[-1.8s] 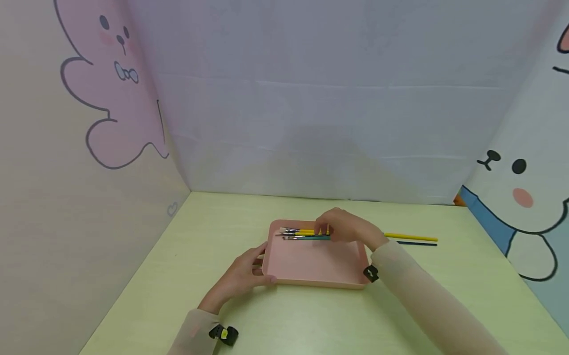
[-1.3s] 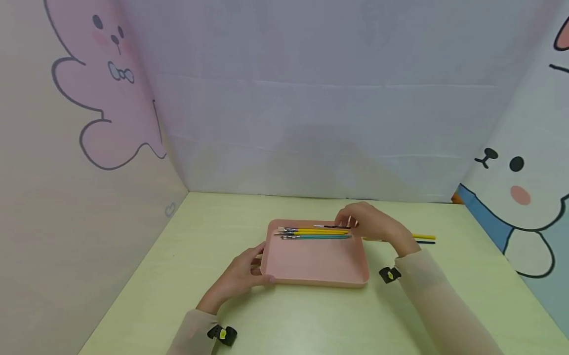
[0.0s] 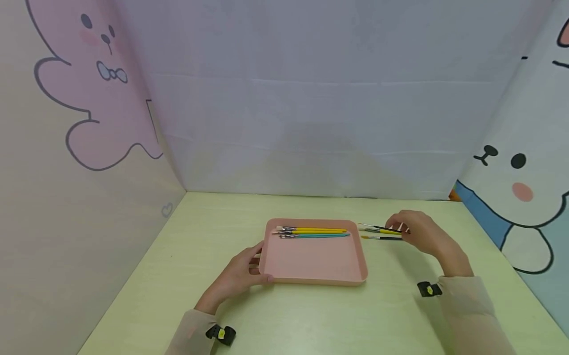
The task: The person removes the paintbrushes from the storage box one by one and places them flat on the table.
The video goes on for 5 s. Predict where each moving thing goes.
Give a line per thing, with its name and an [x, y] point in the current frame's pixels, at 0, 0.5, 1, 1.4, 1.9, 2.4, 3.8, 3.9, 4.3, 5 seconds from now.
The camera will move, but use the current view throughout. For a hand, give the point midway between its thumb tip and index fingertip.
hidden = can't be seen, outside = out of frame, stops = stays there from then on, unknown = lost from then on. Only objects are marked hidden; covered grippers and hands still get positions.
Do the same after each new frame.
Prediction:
thin black paintbrush: [391, 231] [395, 235] [396, 240] stops
right hand: [391, 231] [393, 236] [393, 240] [392, 239] [392, 238] [391, 237] [364, 234] [360, 234] [343, 231] [314, 235]

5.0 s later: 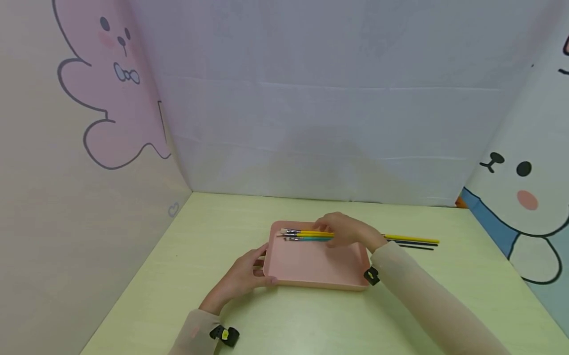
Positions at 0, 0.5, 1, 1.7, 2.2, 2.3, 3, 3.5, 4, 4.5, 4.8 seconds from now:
teal paintbrush: [319, 241] [319, 241] [320, 241] [320, 243] [319, 245] [319, 246] [320, 246] [321, 242] [331, 232] [348, 230] [359, 230]
right hand: [318, 237] [314, 240] [315, 242] [315, 246] [315, 246] [316, 246] [316, 245] [317, 240] [327, 232] [345, 231] [355, 231]

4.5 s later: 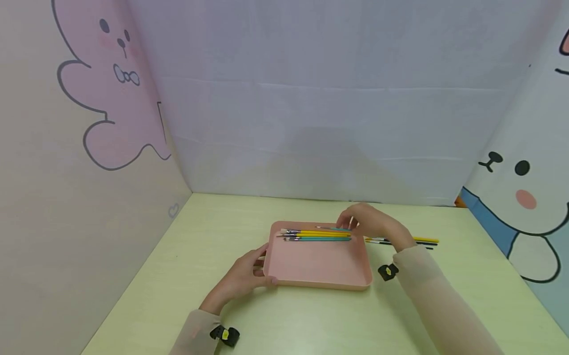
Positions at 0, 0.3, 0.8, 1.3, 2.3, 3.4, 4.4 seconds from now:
teal paintbrush: [347, 230] [357, 229] [375, 233] [394, 239] [401, 241] [399, 245] [401, 246]
right hand: [344, 230] [354, 231] [373, 233] [388, 239] [398, 241] [394, 244] [392, 245]

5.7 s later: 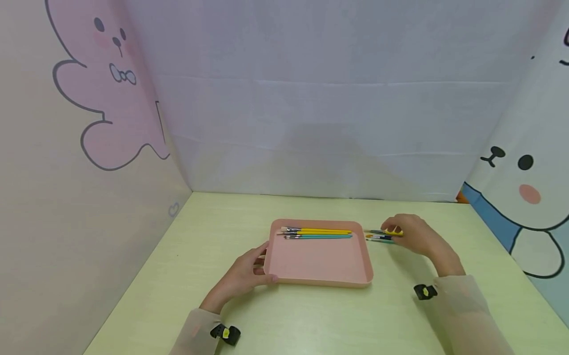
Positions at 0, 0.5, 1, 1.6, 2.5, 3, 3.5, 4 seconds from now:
right hand: [385, 234] [375, 232] [360, 235] [336, 233] [312, 240] [310, 244] [311, 245] [317, 244]

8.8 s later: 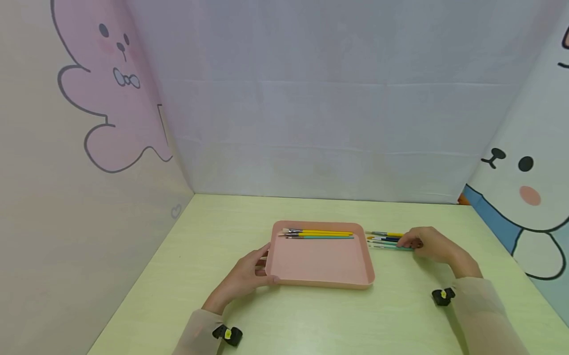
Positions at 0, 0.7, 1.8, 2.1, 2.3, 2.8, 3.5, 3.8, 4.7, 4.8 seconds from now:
right hand: [405, 251] [406, 249] [396, 240] [390, 239] [385, 239] [371, 235] [342, 231] [331, 233] [319, 241] [319, 242]

